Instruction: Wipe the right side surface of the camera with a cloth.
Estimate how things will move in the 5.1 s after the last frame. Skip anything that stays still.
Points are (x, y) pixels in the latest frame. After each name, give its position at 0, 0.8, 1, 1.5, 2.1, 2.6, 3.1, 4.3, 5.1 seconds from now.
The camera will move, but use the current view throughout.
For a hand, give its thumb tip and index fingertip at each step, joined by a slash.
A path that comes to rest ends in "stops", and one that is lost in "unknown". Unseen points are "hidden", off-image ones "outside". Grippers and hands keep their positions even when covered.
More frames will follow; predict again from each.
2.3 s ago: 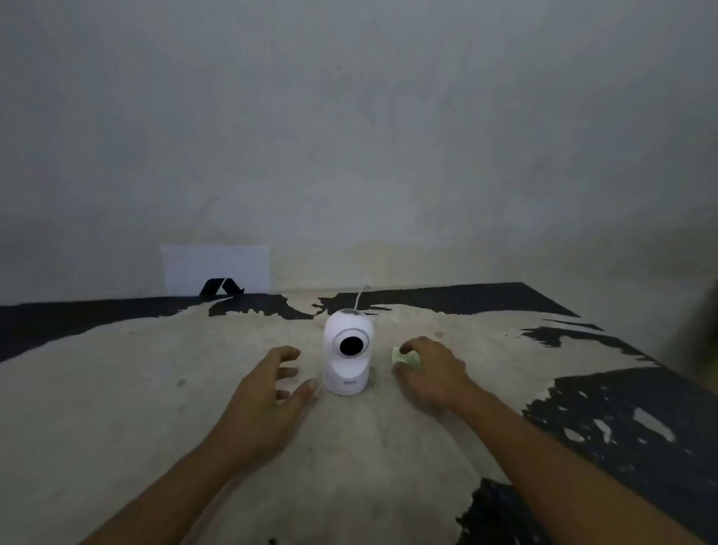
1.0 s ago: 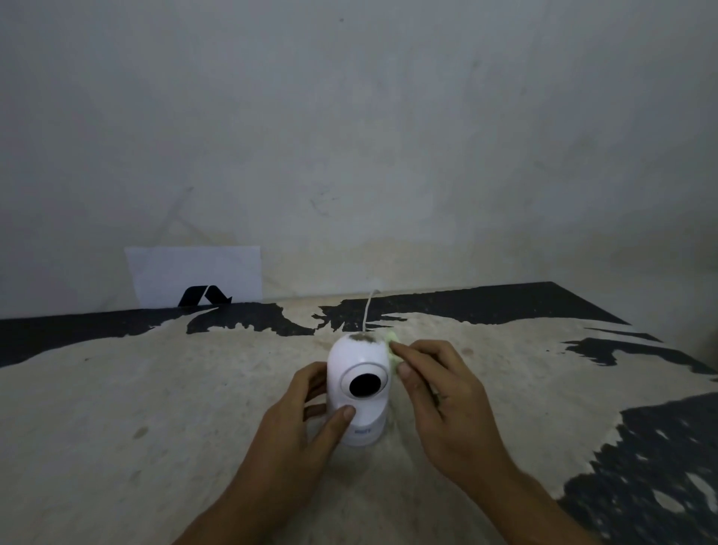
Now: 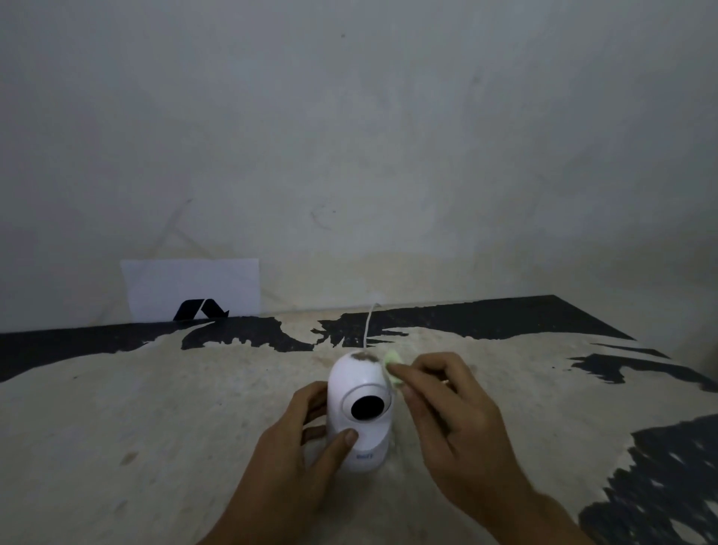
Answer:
light green cloth: (394, 366) (392, 368) (395, 364) (391, 372) (390, 368) (396, 368) (392, 365) (398, 461) (405, 468)
right hand: (405, 393)/(389, 362) (411, 394)/(388, 359) (416, 387)/(394, 351) (414, 397)/(391, 362) (407, 385)/(385, 353) (409, 377)/(386, 348) (406, 377)/(384, 351) (384, 429)/(396, 432) (393, 440)/(400, 441)

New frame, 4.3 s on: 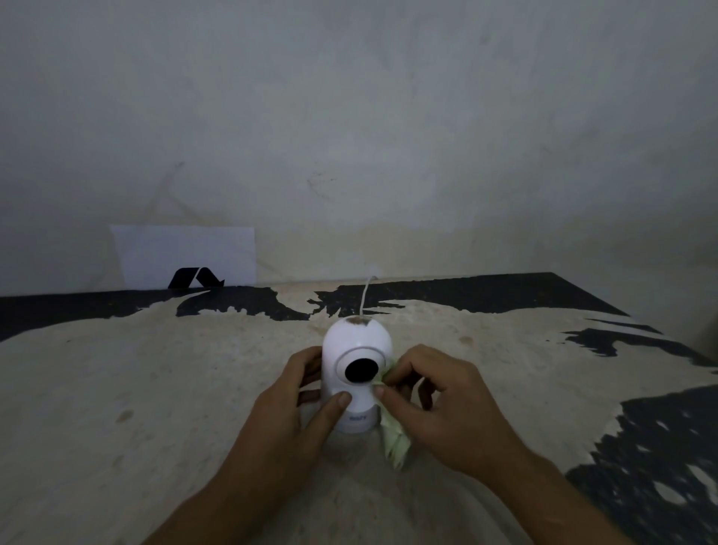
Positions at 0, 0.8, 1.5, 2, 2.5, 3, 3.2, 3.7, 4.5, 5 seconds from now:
light green cloth: (392, 421) (398, 429) (397, 351) (380, 328) (369, 350) (360, 357) (366, 345) (382, 342) (369, 323) (388, 335)
right hand: (378, 391)/(390, 394) (387, 403)/(394, 403) (401, 357)/(396, 338) (362, 380)/(366, 342) (364, 374)/(363, 333) (350, 381)/(351, 328) (368, 359)/(361, 323) (388, 358)/(372, 329) (401, 338)/(370, 329) (406, 326)/(372, 314)

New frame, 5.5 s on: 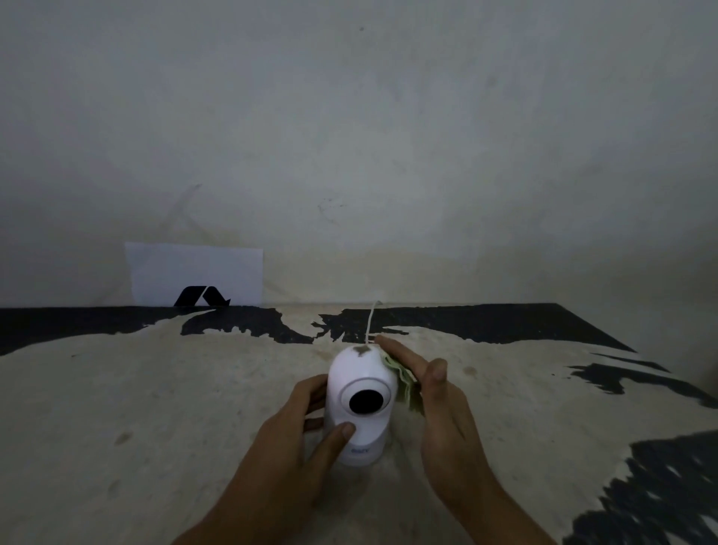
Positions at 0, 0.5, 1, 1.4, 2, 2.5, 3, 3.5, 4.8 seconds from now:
light green cloth: (402, 380) (401, 402) (365, 367) (381, 376) (389, 381) (406, 386) (380, 383) (391, 373) (407, 444)
right hand: (439, 365)/(380, 341) (431, 374)/(391, 346) (375, 401)/(362, 346) (395, 396)/(381, 343) (396, 396)/(397, 354) (394, 396)/(399, 358) (392, 387)/(379, 349) (403, 379)/(386, 349) (394, 421)/(403, 418)

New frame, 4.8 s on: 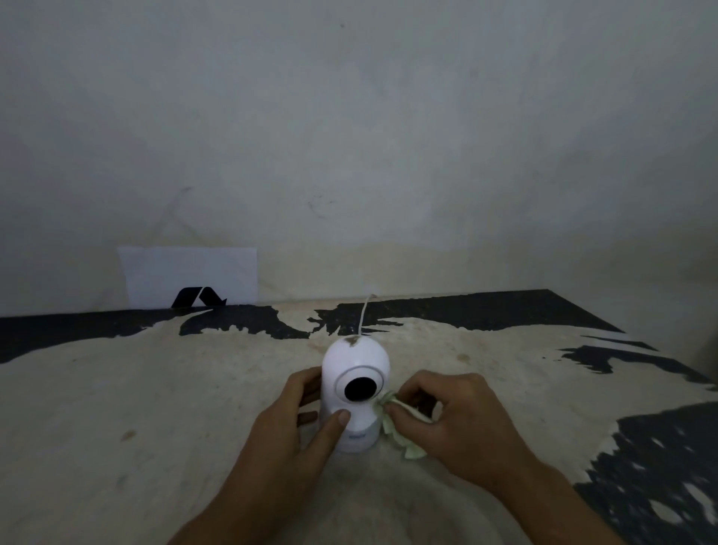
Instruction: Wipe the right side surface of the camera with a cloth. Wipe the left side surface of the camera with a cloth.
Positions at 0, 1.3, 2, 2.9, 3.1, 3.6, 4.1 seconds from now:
light green cloth: (401, 427) (280, 358) (345, 350) (346, 361) (351, 363) (334, 367) (344, 361)
left hand: (353, 416)/(337, 365) (291, 362)/(286, 337) (347, 397)/(352, 356) (364, 393)/(349, 340) (365, 396)/(353, 347) (344, 367)/(346, 333) (344, 372)/(348, 328)
right hand: (387, 406)/(396, 404) (384, 379)/(384, 351) (373, 384)/(377, 344) (364, 390)/(378, 340) (366, 386)/(378, 339) (363, 389)/(376, 343) (360, 394)/(380, 340)

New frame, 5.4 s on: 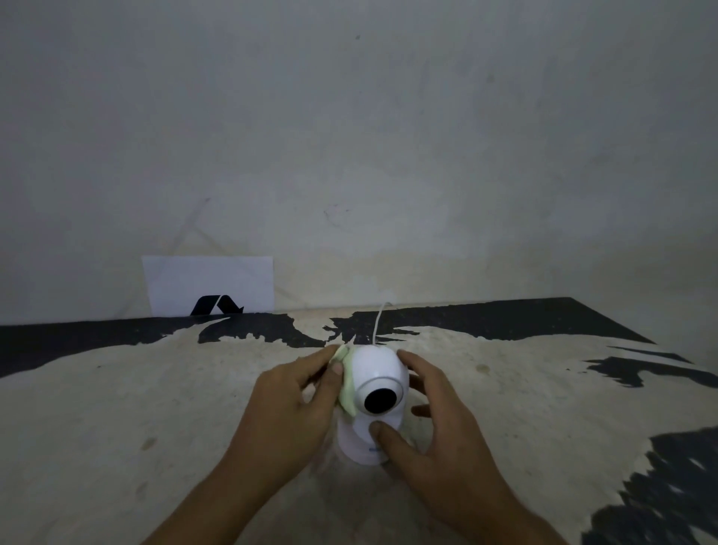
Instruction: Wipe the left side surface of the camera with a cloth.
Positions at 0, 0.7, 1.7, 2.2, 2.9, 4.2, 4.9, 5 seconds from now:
light green cloth: (346, 379) (379, 362) (352, 376) (336, 379) (328, 388) (383, 376) (383, 360) (390, 358)
left hand: (343, 366)/(359, 340) (378, 373)/(397, 345) (349, 360)/(367, 333) (342, 372)/(345, 353) (340, 378)/(339, 369) (371, 387)/(382, 353) (356, 400)/(352, 356) (356, 401)/(352, 356)
right hand: (371, 425)/(396, 354) (361, 424)/(395, 352) (362, 430)/(391, 356) (362, 446)/(391, 354) (353, 449)/(392, 359) (382, 411)/(396, 339) (370, 414)/(378, 339) (384, 406)/(392, 337)

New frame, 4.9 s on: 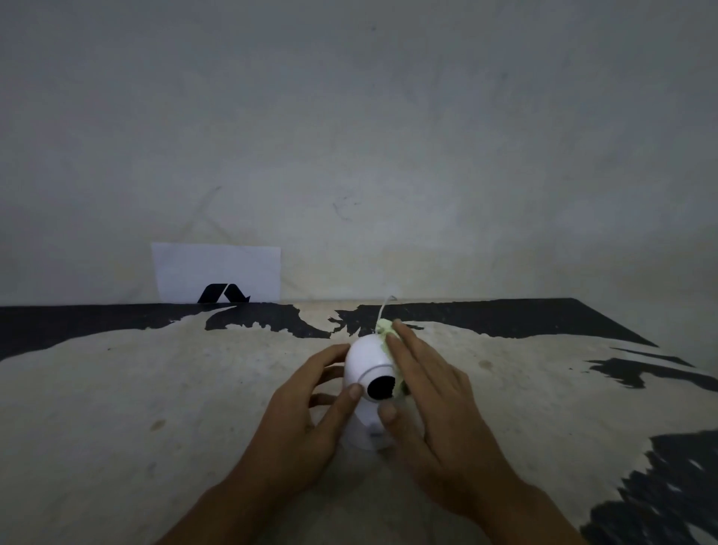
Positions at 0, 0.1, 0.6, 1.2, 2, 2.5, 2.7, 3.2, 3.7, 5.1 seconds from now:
light green cloth: (393, 351) (399, 348) (388, 336) (361, 345) (388, 356) (394, 358) (412, 377) (395, 349) (401, 348) (453, 388)
left hand: (364, 389)/(361, 346) (364, 389)/(360, 345) (364, 390)/(364, 352) (363, 395)/(343, 343) (360, 391)/(335, 341) (361, 390)/(337, 340) (363, 391)/(336, 339) (363, 391)/(339, 343) (365, 392)/(339, 343) (374, 412)/(344, 350)
right hand: (379, 402)/(387, 330) (393, 395)/(401, 328) (394, 370)/(373, 340) (351, 401)/(338, 353) (390, 407)/(369, 363) (411, 391)/(384, 364) (420, 387)/(399, 381) (396, 399)/(401, 336) (408, 389)/(409, 325) (460, 368)/(450, 374)

